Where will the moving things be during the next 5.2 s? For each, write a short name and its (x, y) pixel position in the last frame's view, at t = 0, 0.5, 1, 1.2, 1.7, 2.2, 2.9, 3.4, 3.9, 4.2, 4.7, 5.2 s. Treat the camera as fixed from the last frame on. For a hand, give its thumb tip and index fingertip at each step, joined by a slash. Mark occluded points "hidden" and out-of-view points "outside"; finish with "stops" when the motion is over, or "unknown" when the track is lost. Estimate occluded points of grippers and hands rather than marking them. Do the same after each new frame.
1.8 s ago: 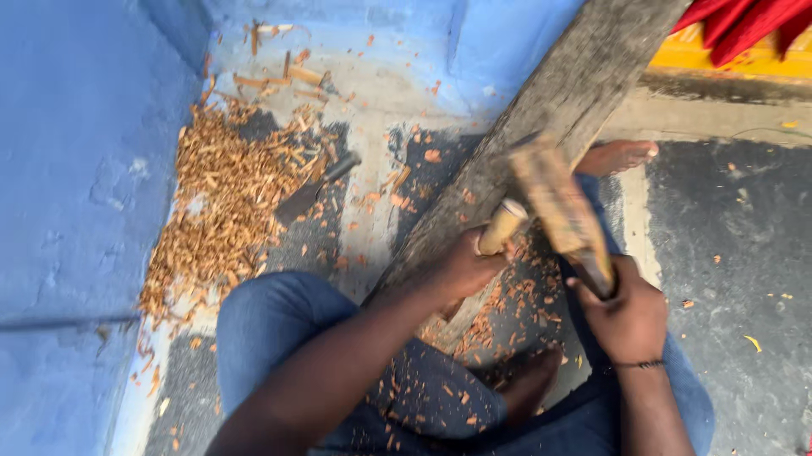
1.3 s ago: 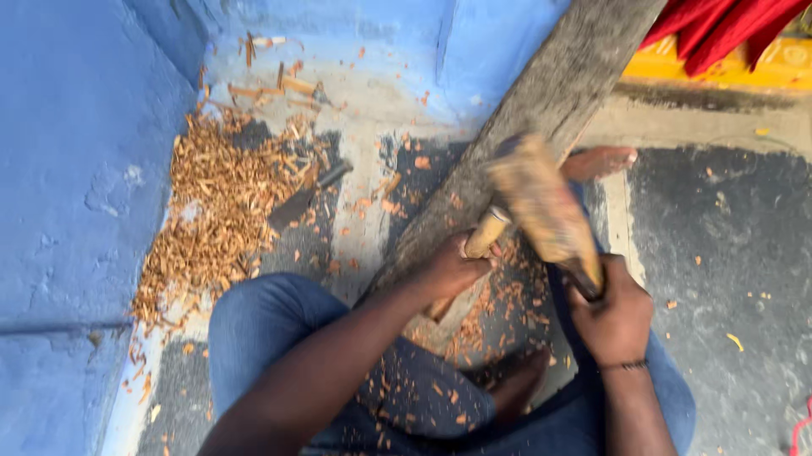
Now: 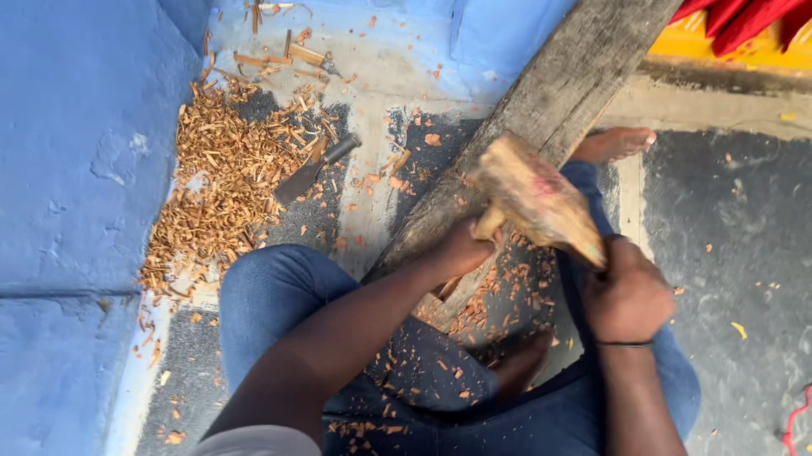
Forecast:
wooden mallet: (543, 203) (548, 202) (534, 208) (594, 184) (498, 223) (468, 222) (468, 222) (468, 222) (484, 230) (501, 236) (514, 221) (505, 244)
chisel with light wooden handle: (485, 228) (494, 228) (478, 219) (495, 183) (469, 156) (401, 114) (393, 118) (413, 150) (454, 179) (479, 184) (452, 176) (447, 189)
left hand: (497, 248)/(503, 235) (502, 245)/(505, 236) (493, 232)/(496, 222) (493, 213)/(499, 203) (470, 174)/(470, 155) (428, 134)/(418, 130) (419, 139)/(413, 146) (428, 172)/(425, 171) (457, 198)/(451, 191) (489, 200)/(482, 186) (466, 185)/(457, 161) (459, 209)/(459, 202)
right hand: (594, 269)/(608, 247) (593, 273)/(613, 249) (571, 273)/(595, 252) (550, 271)/(576, 258) (521, 271)/(553, 225) (378, 290)/(375, 265) (459, 371)/(432, 342) (449, 363)/(447, 351) (485, 295)/(503, 267) (506, 282)/(528, 251) (522, 286)/(545, 251) (524, 295)/(512, 290)

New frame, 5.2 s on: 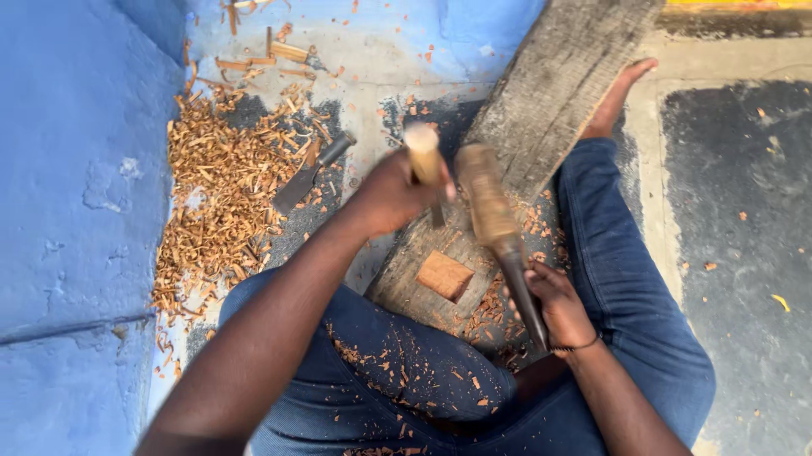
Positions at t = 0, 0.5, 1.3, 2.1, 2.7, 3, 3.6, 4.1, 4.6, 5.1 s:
wooden mallet: (497, 228) (513, 216) (589, 261) (624, 248) (610, 277) (680, 237) (673, 237) (697, 172) (630, 242) (593, 238)
chisel with light wooden handle: (428, 171) (460, 166) (441, 145) (478, 182) (478, 182) (478, 187) (488, 195) (491, 198) (465, 193) (467, 191)
left hand: (443, 193)/(443, 184) (450, 228)/(450, 216) (435, 184)/(437, 182) (463, 235)/(463, 229) (458, 236)/(457, 231) (457, 236)/(459, 229) (454, 236)/(459, 228) (449, 235)/(456, 228) (454, 240)/(446, 230) (448, 234)/(453, 232)
right hand: (527, 277)/(514, 271) (510, 283)/(512, 278) (506, 267)/(513, 248) (536, 254)/(546, 233) (524, 274)/(544, 236) (729, 305)/(677, 208) (632, 258)/(653, 207) (618, 177)/(631, 153) (592, 245)/(592, 240) (560, 249)/(559, 245)

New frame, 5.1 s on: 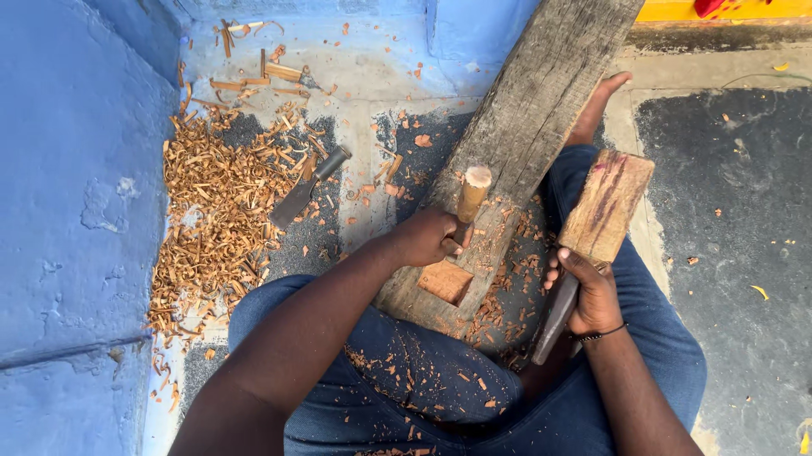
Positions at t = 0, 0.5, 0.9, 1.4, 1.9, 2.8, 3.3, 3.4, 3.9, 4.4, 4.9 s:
wooden mallet: (594, 234) (758, 210) (568, 172) (746, 243) (734, 210) (683, 230) (685, 241) (672, 245) (695, 227) (718, 210) (681, 207)
chisel with light wooden handle: (469, 205) (482, 220) (479, 219) (474, 209) (480, 216) (469, 208) (480, 215) (481, 219) (494, 228) (474, 213) (487, 224)
left hand: (454, 248)/(458, 246) (458, 259)/(461, 250) (461, 252)/(455, 250) (466, 247)/(470, 243) (464, 248)/(470, 248) (469, 250)/(474, 246) (464, 252)/(473, 247) (464, 254)/(473, 249) (467, 258)/(478, 255) (473, 250)/(472, 242) (469, 258)/(472, 255)
right hand: (563, 253)/(561, 250) (707, 224)/(748, 207) (591, 204)/(611, 185) (656, 229)/(687, 223) (642, 231)/(690, 218) (579, 258)/(604, 247) (592, 250)/(615, 244) (582, 253)/(612, 241) (623, 192)/(633, 170) (607, 234)/(618, 236) (597, 243)/(618, 235)

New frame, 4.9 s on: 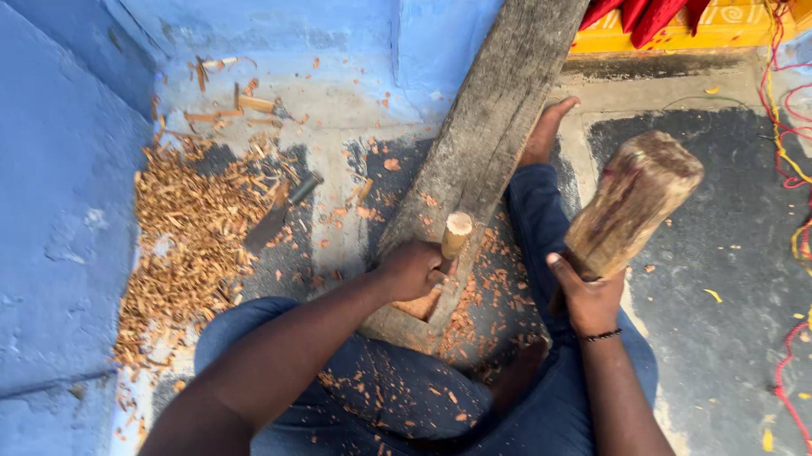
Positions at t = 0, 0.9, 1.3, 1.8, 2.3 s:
wooden mallet: (622, 218) (525, 236) (609, 228) (593, 241) (711, 288)
chisel with light wooden handle: (453, 242) (425, 218) (413, 207) (435, 220) (433, 226)
left hand: (438, 276)/(440, 273) (436, 283)/(436, 273) (418, 248)/(412, 248) (420, 265)/(420, 259) (413, 268)/(417, 256)
right hand: (553, 254)/(571, 246) (572, 259)/(577, 238) (556, 268)/(563, 271) (562, 271)/(564, 272) (666, 292)/(662, 276)

